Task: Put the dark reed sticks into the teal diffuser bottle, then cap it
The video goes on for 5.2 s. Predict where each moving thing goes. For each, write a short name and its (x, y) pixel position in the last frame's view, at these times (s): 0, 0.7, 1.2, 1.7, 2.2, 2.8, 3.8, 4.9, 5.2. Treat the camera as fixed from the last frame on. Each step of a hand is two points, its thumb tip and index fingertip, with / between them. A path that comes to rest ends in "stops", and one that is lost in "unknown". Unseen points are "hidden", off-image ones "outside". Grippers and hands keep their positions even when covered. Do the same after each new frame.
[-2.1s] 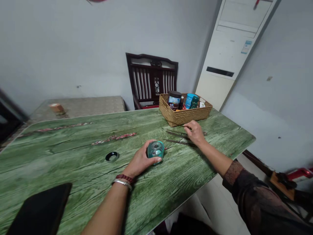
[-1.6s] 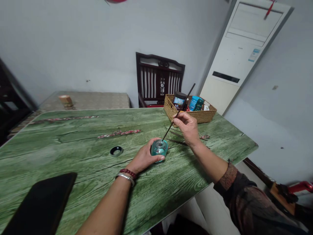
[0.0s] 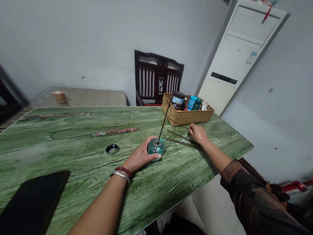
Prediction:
dark reed stick: (185, 128) (174, 115) (170, 124) (170, 124) (170, 124) (170, 124) hidden hidden hidden
dark reed stick: hidden hidden hidden (179, 136) (183, 132) (171, 119) (148, 122) stops
dark reed stick: hidden hidden hidden hidden hidden hidden (183, 136) (180, 109) (163, 117)
right hand: (191, 129)/(190, 129) (168, 122)/(171, 122) (175, 130)/(174, 129) (189, 138)/(188, 139) (189, 135)/(187, 134) (168, 120)/(171, 120) (188, 134)/(187, 135) (178, 113)/(180, 113) (160, 125)/(163, 124)

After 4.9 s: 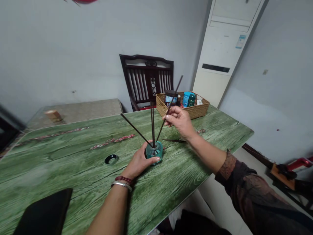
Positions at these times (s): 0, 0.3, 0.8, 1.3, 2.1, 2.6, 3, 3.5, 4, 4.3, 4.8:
dark reed stick: (169, 109) (155, 120) (140, 128) (140, 128) (140, 128) (140, 128) (140, 128) (140, 128) (140, 128) (140, 128) hidden
dark reed stick: hidden hidden (174, 141) (178, 141) (177, 125) (157, 114) (144, 124) (144, 124) (144, 124) (144, 124) hidden
dark reed stick: hidden hidden hidden hidden (180, 142) (180, 142) (180, 141) (180, 141) (183, 107) (160, 111) hidden
right hand: (167, 114)/(170, 114) (152, 129)/(156, 127) (180, 134)/(178, 135) (189, 142)/(188, 143) (187, 132)/(185, 131) (155, 126)/(157, 125) (159, 135)/(158, 132) (191, 143)/(191, 144) (179, 117)/(178, 116) (155, 122)/(158, 121) (156, 141)/(156, 137)

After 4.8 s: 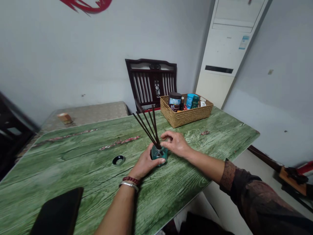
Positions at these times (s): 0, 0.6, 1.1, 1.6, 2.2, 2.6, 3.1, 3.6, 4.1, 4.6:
teal glass diffuser bottle: (159, 154) (158, 151) (146, 128) (148, 124) (148, 124) (148, 124) (145, 123) (157, 152) (162, 161) (162, 161)
black and silver ring cap: (118, 161) (118, 161) (118, 161) (118, 161) (118, 161) (118, 161) (118, 161) (118, 161) (121, 160) (135, 146)
bunch of dark reed sticks: (149, 129) (145, 126) (135, 106) (137, 104) (137, 104) (137, 104) (134, 102) (149, 127) (173, 123) (185, 137)
left hand: (166, 159)/(161, 145) (163, 156)/(157, 144) (149, 128)/(143, 123) (141, 128)/(134, 126) (133, 153)/(119, 130) (132, 151)/(128, 139) (151, 122)/(140, 115) (162, 156)/(157, 144) (133, 154)/(130, 146) (132, 144)/(137, 139)
right hand: (162, 143)/(162, 138) (171, 148)/(170, 149) (167, 146)/(165, 146) (166, 145)/(167, 145) (178, 126)/(171, 107) (172, 146)/(167, 135) (160, 150)/(158, 147) (153, 152)/(159, 134) (160, 128)/(158, 142) (187, 140)/(189, 139)

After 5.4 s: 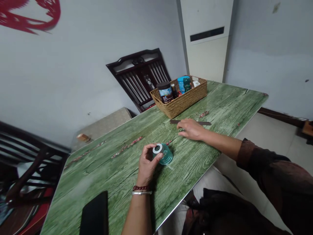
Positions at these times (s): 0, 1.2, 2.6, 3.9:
right hand: (179, 135)/(177, 130) (163, 167)/(160, 149) (162, 168)/(159, 151) (159, 164)/(155, 146)

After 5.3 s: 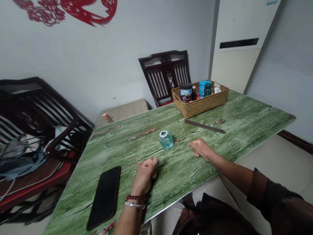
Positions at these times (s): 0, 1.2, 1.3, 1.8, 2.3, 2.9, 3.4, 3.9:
black and silver ring cap: (164, 134) (163, 134) (163, 134) (162, 136) (162, 136) (162, 135) (143, 143) (143, 146)
left hand: (157, 157)/(150, 170) (166, 135)/(161, 125) (164, 137)/(163, 128) (162, 138)/(156, 125) unknown
right hand: (187, 143)/(197, 148) (162, 148)/(163, 131) (163, 148)/(164, 134) (162, 151)/(163, 135) (162, 150)/(163, 134) (162, 150)/(164, 135) (162, 150)/(163, 134) (163, 150)/(163, 129)

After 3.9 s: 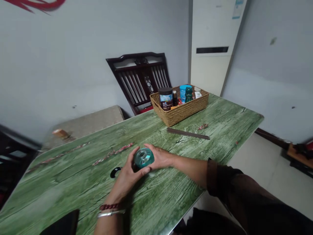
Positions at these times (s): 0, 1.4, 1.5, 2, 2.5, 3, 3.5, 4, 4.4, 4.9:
teal glass diffuser bottle: (144, 159) (151, 160) (151, 161) (150, 162) (151, 160) (150, 161) (148, 164) stops
dark reed stick: hidden (179, 131) (173, 127) (148, 129) (123, 146) stops
dark reed stick: hidden hidden hidden hidden hidden hidden hidden (175, 122) (142, 130) (121, 149)
left hand: (147, 164)/(138, 146) (159, 163)/(152, 147) stops
right hand: (144, 173)/(143, 145) (189, 132)/(186, 132) (184, 130)/(183, 129) (150, 136)/(155, 132) (166, 137)/(166, 137) (189, 135)/(189, 134) (189, 134)/(187, 134) (183, 123)/(181, 121) (152, 127)/(155, 124) (157, 138)/(156, 136)

